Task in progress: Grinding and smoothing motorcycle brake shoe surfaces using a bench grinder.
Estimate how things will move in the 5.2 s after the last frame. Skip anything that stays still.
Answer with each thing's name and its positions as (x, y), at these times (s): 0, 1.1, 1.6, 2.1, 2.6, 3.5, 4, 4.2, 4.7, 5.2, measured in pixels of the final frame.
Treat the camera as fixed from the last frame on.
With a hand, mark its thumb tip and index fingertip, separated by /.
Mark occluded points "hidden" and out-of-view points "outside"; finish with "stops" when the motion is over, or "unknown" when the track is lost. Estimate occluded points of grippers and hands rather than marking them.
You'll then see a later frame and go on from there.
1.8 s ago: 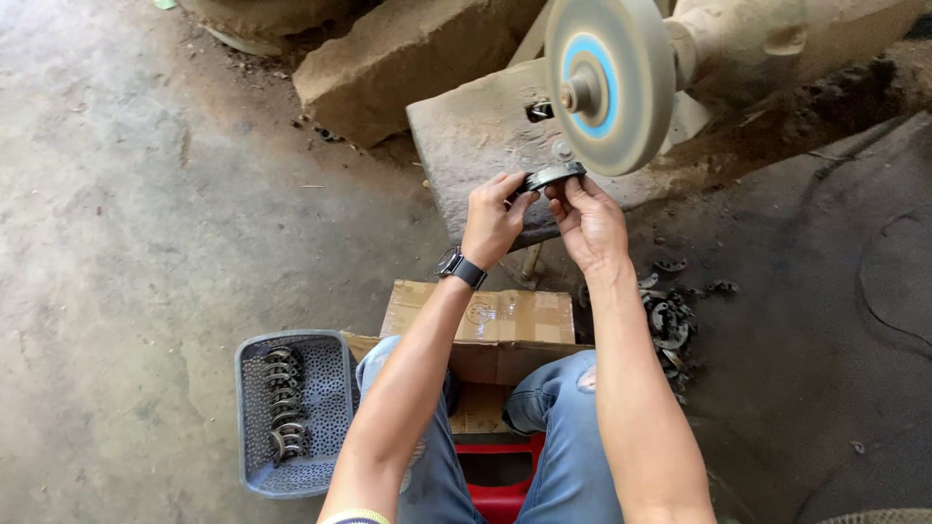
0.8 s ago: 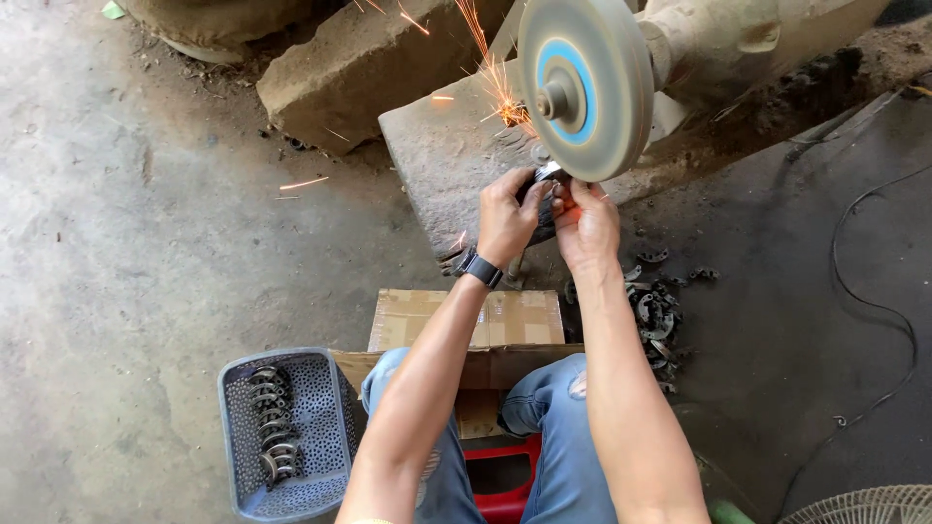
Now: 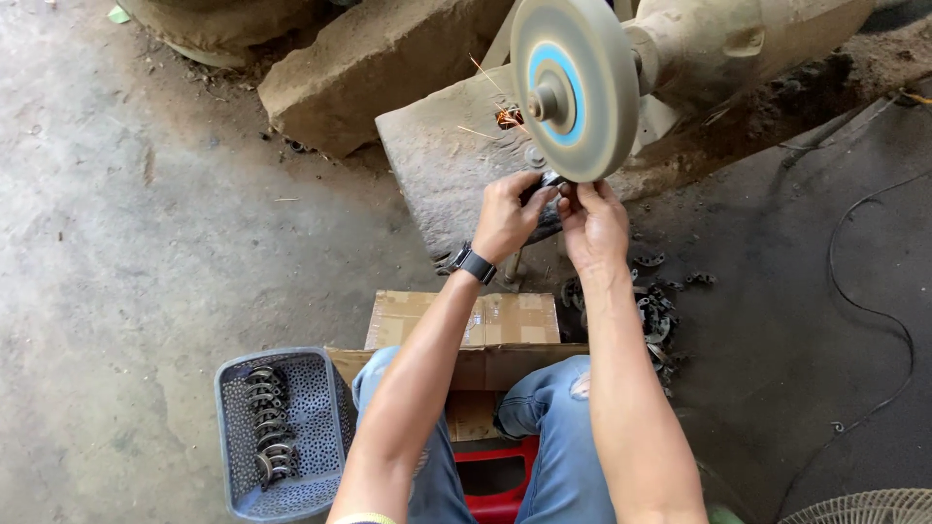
curved metal brake shoe: (552, 180) (564, 170) (562, 184) (549, 176) (554, 173) (551, 182) (538, 174) (538, 172) (528, 174) (549, 175)
left hand: (548, 191)/(543, 179) (558, 181)/(552, 169) (556, 200)/(546, 191) (536, 197)/(533, 190) (539, 195)/(537, 181) (541, 203)/(531, 200) (524, 198)/(521, 186) (521, 197)/(522, 186) (508, 196)/(508, 183) (529, 199)/(528, 185)
right hand: (585, 178)/(582, 166) (592, 172)/(589, 163) (592, 177)/(587, 169) (570, 172)/(561, 171) (573, 172)/(564, 168) (576, 182)/(570, 175) (558, 177)/(553, 171) (555, 177)/(550, 172) (546, 179)/(538, 172) (565, 180)/(558, 175)

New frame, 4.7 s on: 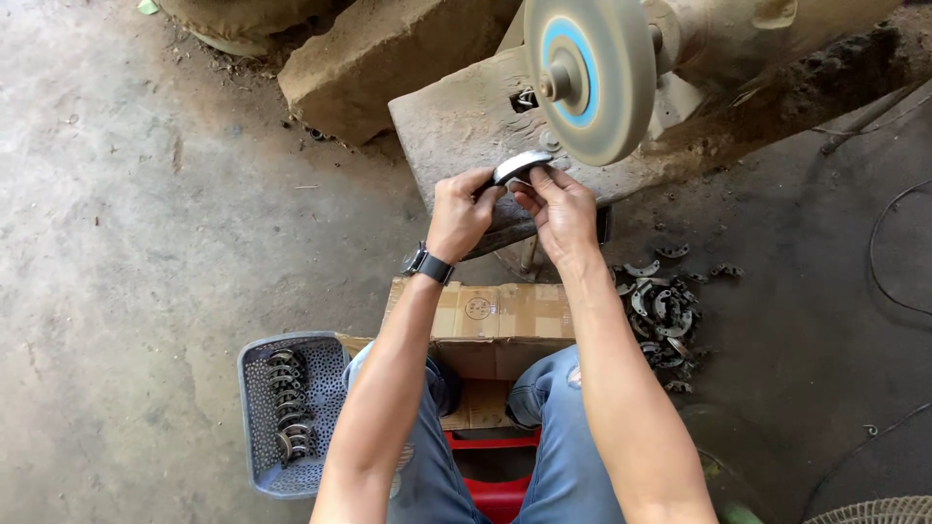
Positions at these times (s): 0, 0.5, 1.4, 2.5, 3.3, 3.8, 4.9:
curved metal brake shoe: (520, 164) (541, 164) (531, 163) (529, 163) (536, 157) (535, 169) (524, 169)
left hand: (500, 187)/(499, 173) (521, 189)/(519, 175) (514, 182)/(513, 166) (510, 189)/(505, 183) (514, 179)/(510, 164) (525, 189)/(523, 181) (512, 191)/(508, 183)
right hand: (539, 169)/(531, 162) (558, 169)/(551, 164) (557, 166)/(548, 161) (548, 169)/(540, 163) (554, 165)/(544, 160) (560, 168)/(553, 160) (549, 171)/(541, 162)

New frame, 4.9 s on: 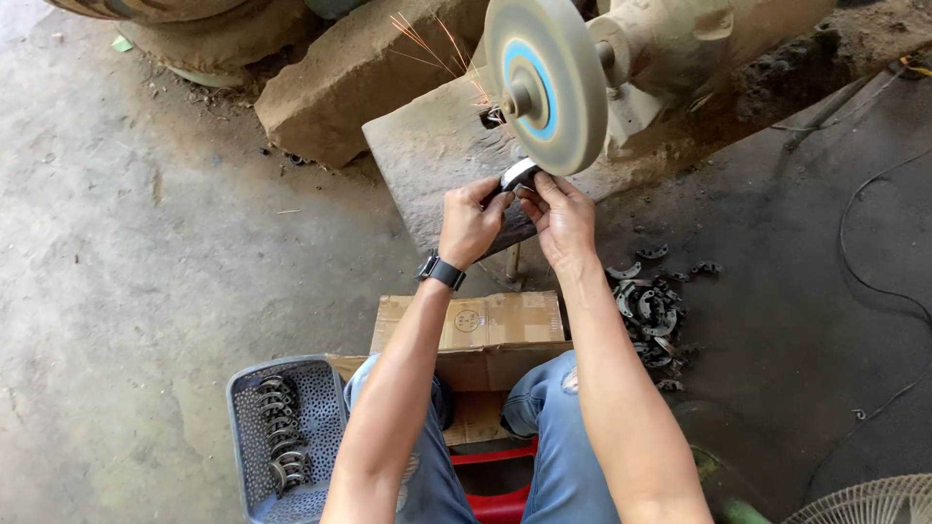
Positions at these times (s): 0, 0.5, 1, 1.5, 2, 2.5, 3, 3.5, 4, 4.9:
curved metal brake shoe: (518, 173) (520, 165) (531, 163) (537, 183) (554, 176) (532, 175) (549, 170) (540, 170) (552, 176) (572, 174)
left hand: (507, 194)/(503, 187) (504, 189)/(502, 181) (513, 184)/(509, 171) (534, 196)/(526, 192) (550, 191)/(545, 181) (514, 198)/(509, 186) (537, 195)/(534, 183) (522, 197)/(519, 184) (537, 189)/(532, 178) (572, 176)/(571, 179)
right hand: (543, 174)/(536, 166) (540, 169)/(533, 162) (554, 168)/(545, 161) (574, 174)/(569, 167) (589, 170)/(583, 165) (555, 175)/(545, 171) (574, 169)/(569, 163) (563, 169)/(553, 165) (581, 176)/(574, 169) (616, 155)/(606, 150)

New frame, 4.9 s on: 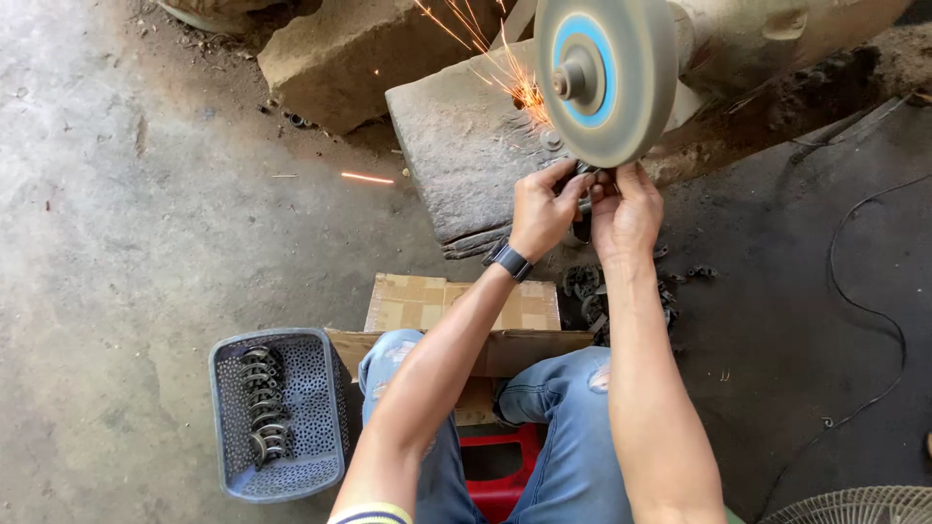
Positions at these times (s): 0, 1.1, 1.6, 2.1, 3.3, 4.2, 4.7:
curved metal brake shoe: (585, 172) (543, 164) (550, 160) (539, 164) (529, 166) (530, 146) (523, 159)
left hand: (586, 174)/(585, 177) (534, 174)/(529, 162) (540, 169)/(535, 155) (515, 176)/(517, 159) (509, 186)/(504, 171) (509, 169)/(509, 156) (511, 181)/(506, 182)
right hand: (630, 156)/(620, 150) (567, 174)/(560, 168) (570, 171)/(560, 164) (558, 175)/(549, 167) (543, 172)/(538, 166) (546, 157)/(540, 147) (543, 163)/(537, 152)

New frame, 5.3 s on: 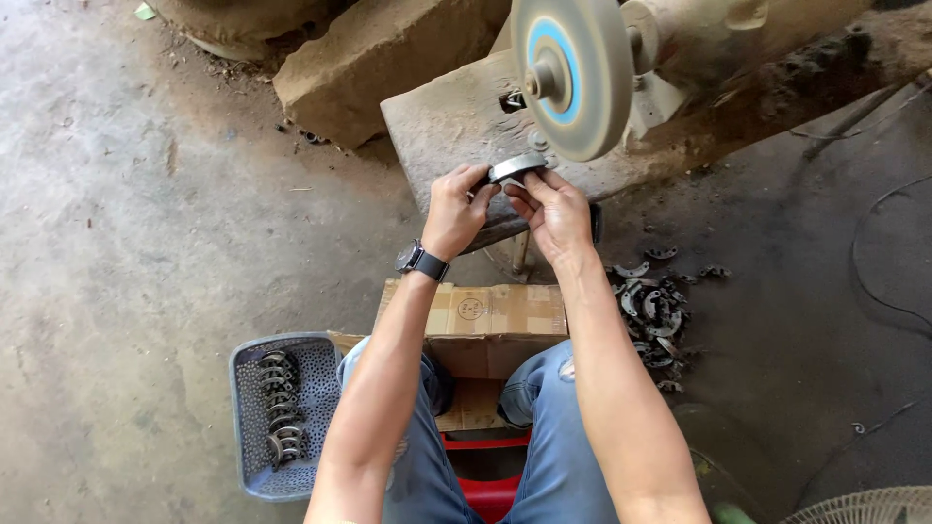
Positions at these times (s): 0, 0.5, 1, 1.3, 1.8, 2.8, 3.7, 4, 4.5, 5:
curved metal brake shoe: (515, 166) (561, 177) (567, 177) (537, 174) (542, 171) (524, 162) (285, 325) (243, 346) (335, 360) (338, 354)
left hand: (495, 185)/(491, 169) (535, 177)/(539, 182) (545, 181)/(549, 181) (529, 192)/(532, 203) (522, 188)/(519, 167) (503, 187)/(502, 170) (281, 395)/(265, 360) (238, 391)/(225, 379) (338, 364)/(333, 366) (330, 364)/(327, 364)
right hand: (532, 174)/(525, 166) (572, 187)/(563, 186) (581, 185)/(574, 182) (559, 175)/(553, 172) (563, 176)/(555, 165) (544, 168)/(539, 156) (250, 341)/(246, 334) (217, 355)/(211, 346) (227, 354)/(218, 341) (255, 341)/(244, 327)

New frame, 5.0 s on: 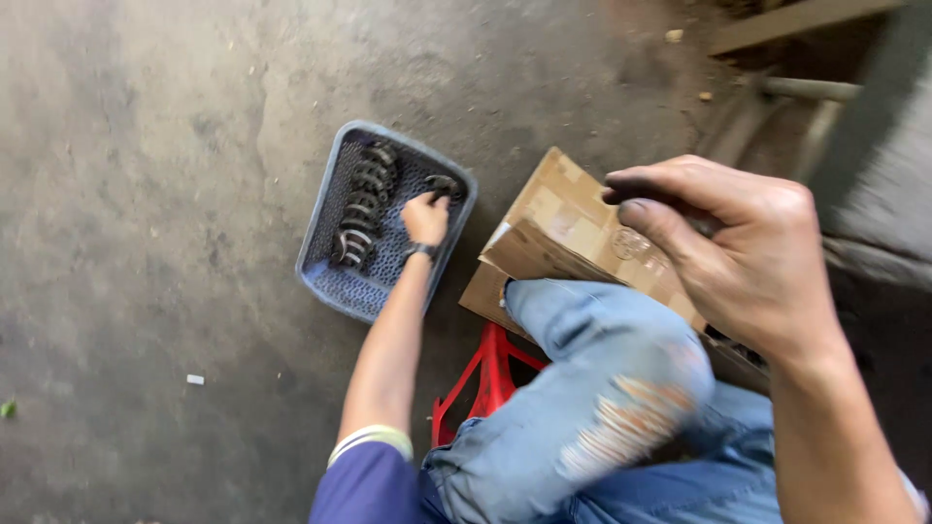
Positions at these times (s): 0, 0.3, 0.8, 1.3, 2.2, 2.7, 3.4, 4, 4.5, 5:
curved metal brake shoe: (441, 185) hidden hidden hidden hidden (440, 209) stops
curved metal brake shoe: hidden hidden hidden (773, 319) outside outside outside outside outside outside
left hand: (445, 197)/(438, 194) (515, 169)/(507, 153) outside outside outside outside/(923, 303) outside outside outside outside
right hand: (625, 212)/(621, 175) (899, 364)/(904, 340) outside (746, 335)/(766, 330) outside outside outside outside outside outside

